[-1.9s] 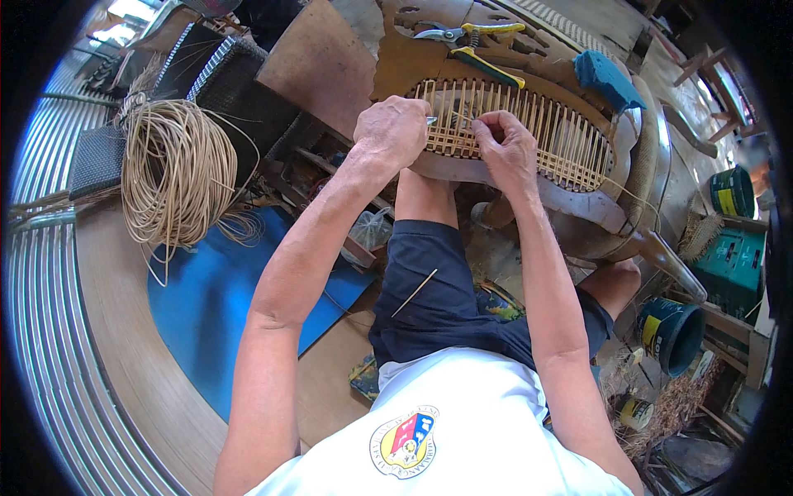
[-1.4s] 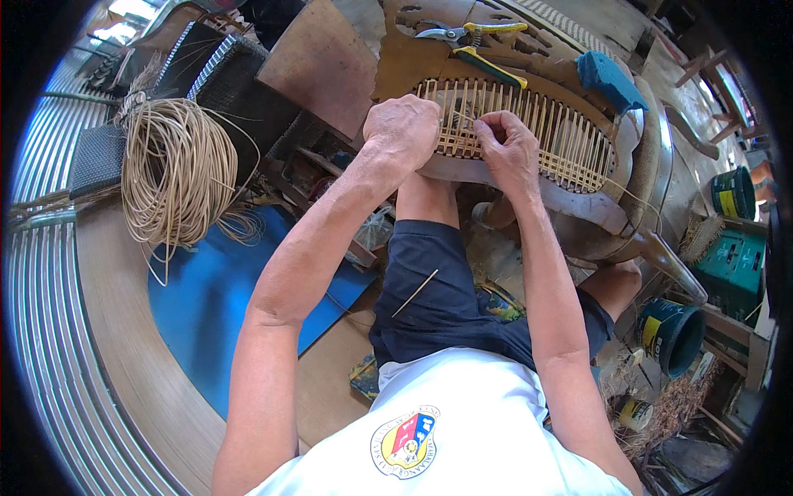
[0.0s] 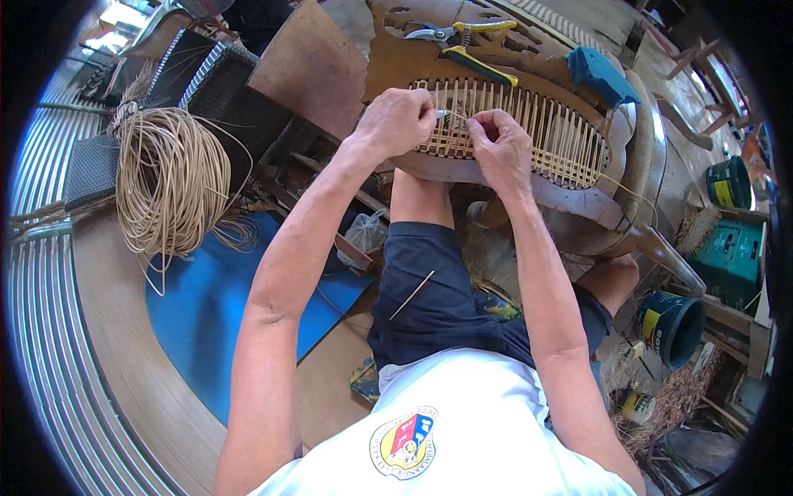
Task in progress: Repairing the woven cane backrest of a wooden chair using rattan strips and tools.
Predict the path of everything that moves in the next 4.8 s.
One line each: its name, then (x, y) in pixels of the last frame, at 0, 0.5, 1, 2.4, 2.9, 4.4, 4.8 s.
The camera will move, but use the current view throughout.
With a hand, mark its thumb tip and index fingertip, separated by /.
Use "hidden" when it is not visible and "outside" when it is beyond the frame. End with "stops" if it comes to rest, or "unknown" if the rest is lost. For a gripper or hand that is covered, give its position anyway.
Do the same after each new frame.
small pointed metal weaving tool: (439, 114) (429, 114) (386, 134) (411, 117) hidden (406, 121) (413, 117)
left hand: (430, 111)/(424, 108) (428, 118)/(423, 109) (380, 140)/(371, 141) (401, 124)/(398, 124) (399, 129)/(397, 126) (400, 126)/(397, 119) (403, 117)/(398, 117)
right hand: (471, 123)/(473, 124) (455, 122)/(458, 123) (450, 134)/(450, 115) (457, 120)/(459, 122) stops

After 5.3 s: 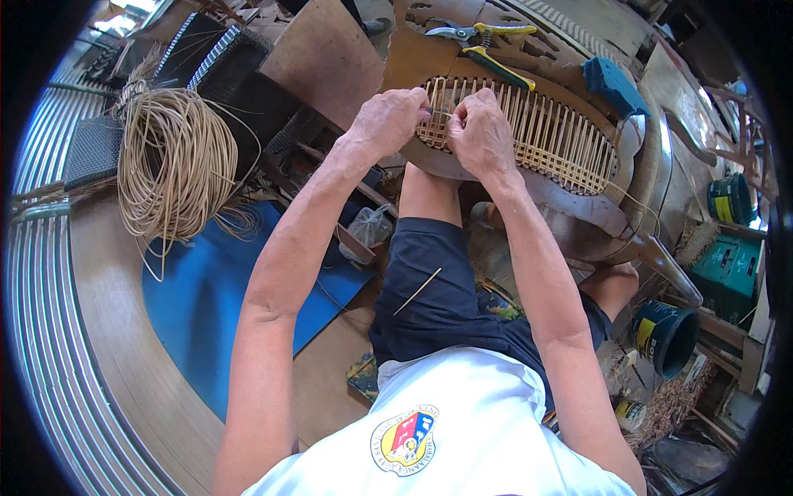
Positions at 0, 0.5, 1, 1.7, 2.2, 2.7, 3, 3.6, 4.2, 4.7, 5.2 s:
small pointed metal weaving tool: (424, 109) (348, 123) (384, 117) hidden hidden (415, 113) (402, 115) (376, 118) (393, 119) (375, 118) (321, 128)
thin rattan strip: (540, 150) (530, 147) (525, 147) (528, 148) (533, 148) (535, 149) (531, 149) (527, 149) (532, 145) (538, 158) (478, 103)
left hand: (424, 111)/(418, 106) (352, 121)/(345, 128) (406, 120)/(400, 124) (405, 120)/(399, 122) (413, 124)/(401, 123) (407, 112)/(403, 110) (414, 110)/(402, 111) (407, 125)/(395, 122) (403, 119)/(395, 111) (391, 118)/(388, 124) (353, 94)/(341, 100)
right hand: (456, 117)/(460, 116) (449, 131)/(453, 124) (429, 121)/(426, 104) (438, 116)/(444, 116) (439, 119)/(445, 122) (434, 117)/(442, 121) (426, 124)/(435, 117) (431, 146)/(441, 115) (432, 145)/(433, 118) (498, 225)/(512, 196) (569, 452)/(570, 453)

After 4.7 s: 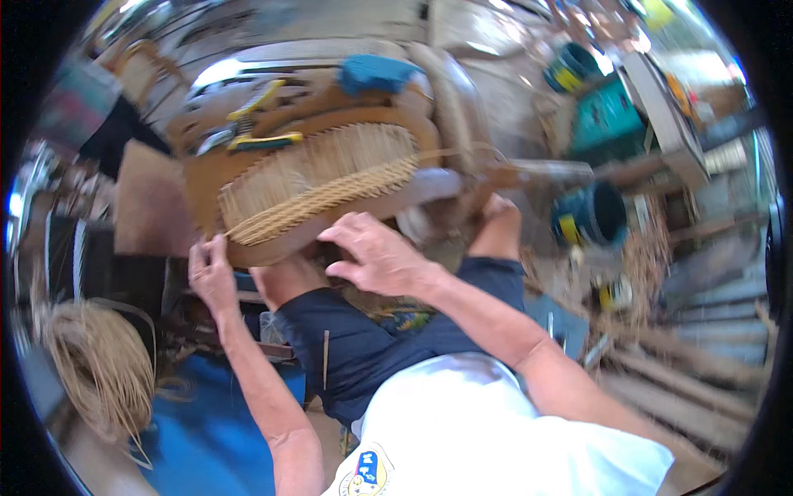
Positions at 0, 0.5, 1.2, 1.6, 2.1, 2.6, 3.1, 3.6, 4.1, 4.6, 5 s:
small pointed metal weaving tool: (204, 248) (174, 283) (159, 285) (178, 260) (201, 270) (198, 249) (198, 243) (196, 261) (201, 262) (213, 270) (203, 262)
thin rattan strip: (347, 180) (333, 171) (313, 171) (340, 168) (335, 189) (319, 184) (316, 185) (302, 194) (309, 187) (306, 203) (287, 192)
blue sponge block: (377, 74) (377, 74) (377, 74) (377, 74) (357, 78) (385, 104) (351, 131) (356, 159) (364, 176) (360, 205) (308, 163)
left hand: (215, 239)/(216, 246) (178, 240)/(174, 250) (168, 243)/(164, 248) (194, 239)/(189, 242) (216, 247)/(209, 244) (217, 236)/(207, 238) (218, 231)/(210, 232) (209, 237)/(207, 237) (205, 241)/(207, 239) (213, 248)/(221, 248) (205, 234)/(212, 238)
right hand: (336, 268)/(330, 236) (582, 364)/(585, 363) (521, 367)/(521, 369) (533, 284)/(540, 279) (381, 97)/(372, 61) (397, 109)/(391, 105) (352, 146)/(355, 126) (355, 180)/(355, 153) (376, 187)/(357, 171) (362, 218)/(356, 188) (312, 184)/(323, 141)

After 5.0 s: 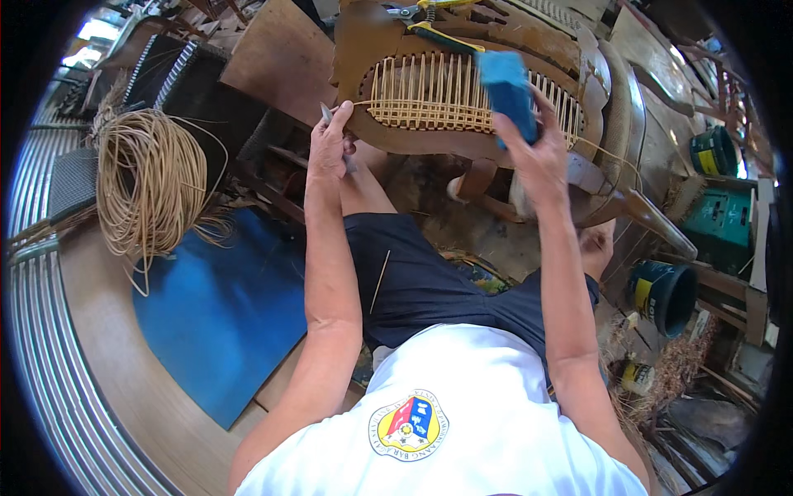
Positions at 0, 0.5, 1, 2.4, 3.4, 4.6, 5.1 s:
small pointed metal weaving tool: (332, 126) (330, 132) (338, 133) hidden hidden (291, 129) (337, 125)
thin rattan strip: (465, 108) (479, 118) (510, 125) (534, 128) (534, 128) (534, 128) (503, 122)
blue sponge block: (508, 95) (533, 129) (369, 85) (614, 76) stops
long flat metal blade: (550, 369) (550, 369) (550, 369) (550, 369) (550, 369) (601, 345) (604, 164)
left hand: (349, 103)/(352, 110) (347, 112)/(349, 118) (352, 114)/(356, 116) (398, 49)/(412, 37) (290, 34)/(280, 35) (297, 140)/(288, 133) (359, 117)/(346, 111)
right hand: (496, 116)/(521, 86) (558, 151)/(544, 118) (416, 99)/(383, 74) (642, 293)/(645, 294) (611, 374)/(607, 376) (587, 353)/(585, 353) (617, 186)/(612, 175)

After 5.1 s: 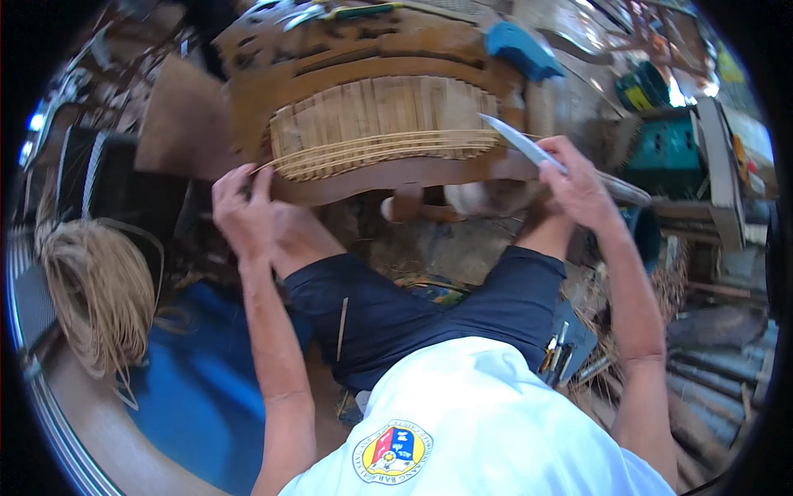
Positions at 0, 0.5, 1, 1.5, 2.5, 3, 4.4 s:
thin rattan strip: (409, 133) (405, 133) (397, 137) (396, 137) (395, 137) (397, 137) (387, 137)
long flat metal blade: (527, 146) (471, 72) (405, 87) (388, 82) (374, 83) (371, 68) (288, 138)
right hand: (546, 160)/(538, 150) (523, 97)/(512, 91) (477, 106)/(466, 103) (472, 93)/(464, 90) (472, 86)/(460, 82) (459, 80)/(445, 73) (390, 103)/(382, 100)

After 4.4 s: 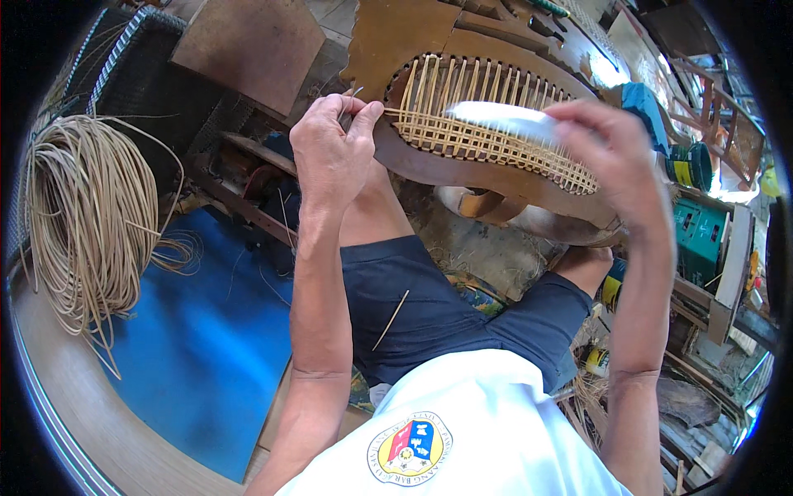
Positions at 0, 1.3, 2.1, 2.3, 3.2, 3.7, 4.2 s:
small pointed metal weaving tool: (346, 112) (344, 111) (314, 111) (297, 111) (301, 106) (296, 106) (293, 106)
thin rattan strip: (508, 136) (492, 133) (526, 144) (514, 142) (516, 141) (515, 141) (510, 137)
long flat metal blade: (514, 122) (493, 119) (610, 134) (600, 153) (628, 159) (642, 180) (658, 170)
left hand: (375, 106)/(362, 111) (372, 110)/(363, 113) (360, 105)/(347, 113) (347, 108)/(335, 114) stops
right hand: (564, 123)/(548, 111) (537, 121)/(521, 114) (625, 158)/(616, 145) (625, 159)/(617, 146) (652, 168)/(646, 156) (664, 183)/(659, 171) (677, 192)/(674, 177)

